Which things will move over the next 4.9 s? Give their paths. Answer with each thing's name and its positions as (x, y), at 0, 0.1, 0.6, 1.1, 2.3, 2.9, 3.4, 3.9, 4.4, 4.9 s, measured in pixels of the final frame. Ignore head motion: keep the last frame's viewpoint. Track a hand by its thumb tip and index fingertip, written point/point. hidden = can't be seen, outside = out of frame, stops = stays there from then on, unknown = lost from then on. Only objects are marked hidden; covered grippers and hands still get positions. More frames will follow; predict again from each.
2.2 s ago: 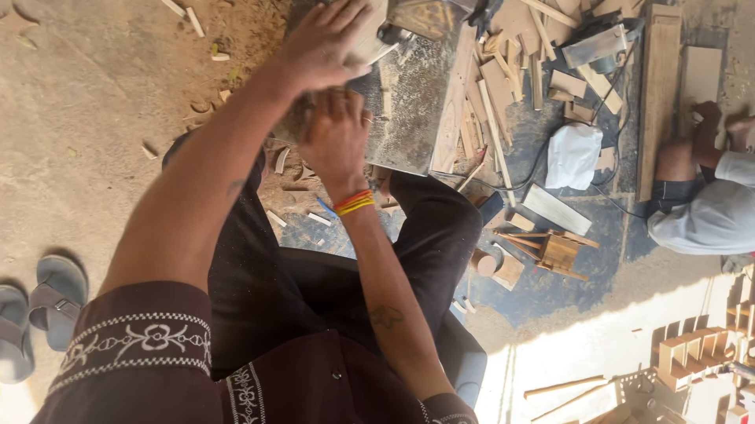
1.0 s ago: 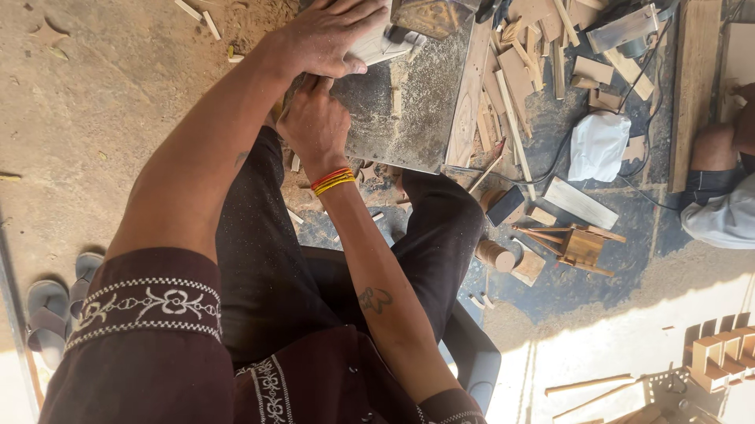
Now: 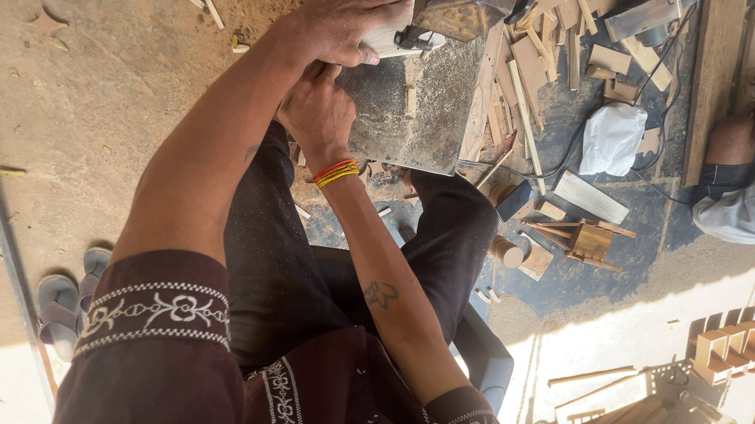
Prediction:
pale notched wooden plank: (372, 38) (375, 36) (381, 31) (378, 30) (377, 64) (383, 61) (388, 60) (389, 54) stops
left hand: (376, 62)/(411, 5) (378, 61)/(412, 4) (389, 50)/(415, 10) unknown
right hand: (298, 84)/(322, 70) (298, 79)/(325, 66) (306, 71)/(332, 60) (310, 70)/(333, 55) (414, 106)/(439, 80) (403, 106)/(420, 66) (401, 94)/(420, 52) (401, 91)/(419, 51) (398, 88)/(416, 48) (407, 80)/(418, 41)

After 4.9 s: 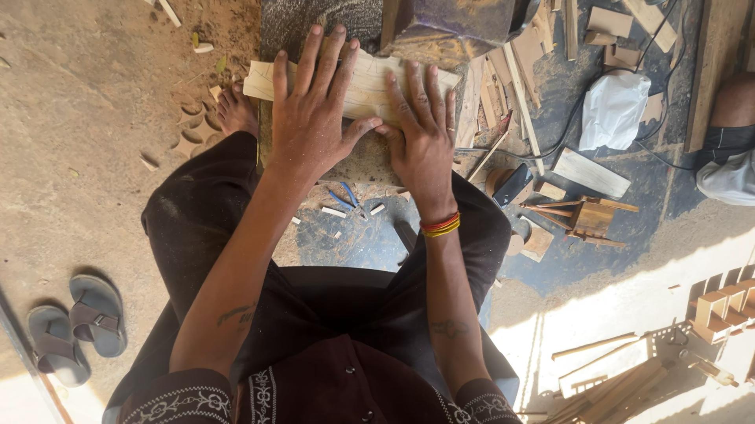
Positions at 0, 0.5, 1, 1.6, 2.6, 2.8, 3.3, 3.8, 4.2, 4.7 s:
pale notched wooden plank: (357, 87) (364, 88) (369, 85) (374, 88) (373, 85) (376, 84) (370, 94) stops
left hand: (381, 122)/(353, 46) (390, 123)/(356, 44) (395, 115)/(358, 41) (400, 113)/(362, 43) (399, 105)/(358, 35) (372, 88)/(362, 34) (338, 81)/(356, 53) (344, 90)/(354, 55) (344, 94)/(354, 56) (367, 97)/(352, 48)
right hand: (378, 120)/(386, 76) (391, 119)/(397, 66) (401, 110)/(403, 61) (417, 105)/(407, 63) (416, 106)/(412, 79) (372, 106)/(414, 81) (345, 97)/(415, 81) (354, 99)/(415, 79) (349, 99)/(412, 81) (364, 121)/(402, 93)

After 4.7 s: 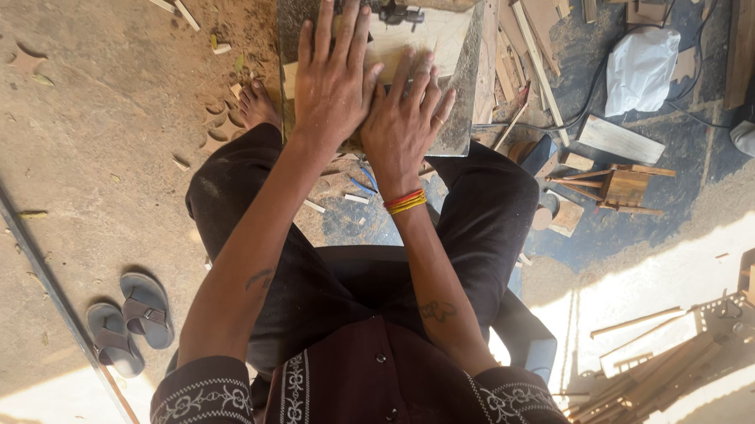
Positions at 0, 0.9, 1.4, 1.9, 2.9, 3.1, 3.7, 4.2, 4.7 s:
pale notched wooden plank: (382, 57) (379, 60) (373, 63) (367, 66) (375, 140) (386, 131) (362, 108) (356, 96) (355, 87)
left hand: (380, 61)/(362, 12) (372, 70)/(361, 18) (365, 69)/(357, 20) (352, 75)/(358, 28) (362, 140)/(355, 108) (354, 131)/(357, 101) (353, 171)/(353, 144) (369, 111)/(343, 59) (371, 101)/(345, 41)
right hand: (378, 83)/(413, 51) (376, 94)/(409, 63) (367, 96)/(403, 68) (360, 109)/(389, 83) (397, 184)/(429, 146) (376, 207)/(428, 163) (359, 185)/(392, 143) (357, 173)/(373, 130) (410, 86)/(408, 59)

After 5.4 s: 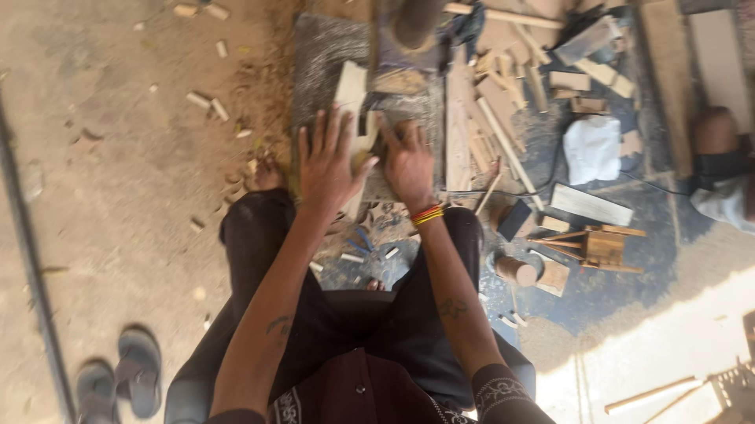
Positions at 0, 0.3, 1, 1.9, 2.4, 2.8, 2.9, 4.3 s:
pale notched wooden plank: (354, 139) (346, 143) (341, 151) (343, 149) (342, 147) (351, 146) stops
right hand: (387, 137)/(380, 116) (383, 151)/(380, 123) (386, 149)/(374, 119) (390, 136)/(396, 137) (393, 143)/(396, 136) (395, 136)/(398, 134) (396, 135)/(399, 132) (430, 141)/(428, 129)

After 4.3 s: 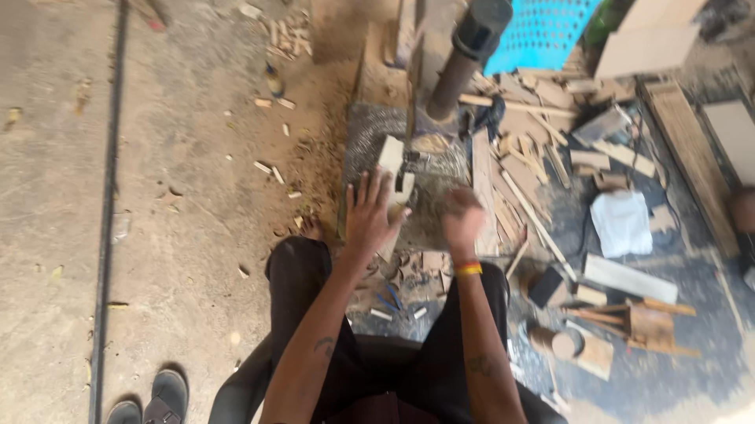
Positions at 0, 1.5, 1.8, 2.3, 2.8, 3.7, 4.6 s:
left hand: (409, 209)/(390, 171) (404, 209)/(403, 179) (403, 209)/(404, 180) (404, 209)/(404, 181) (403, 208)/(404, 180) (397, 228)/(399, 188) (393, 223)/(398, 187)
right hand: (458, 197)/(456, 186) (419, 197)/(409, 173) stops

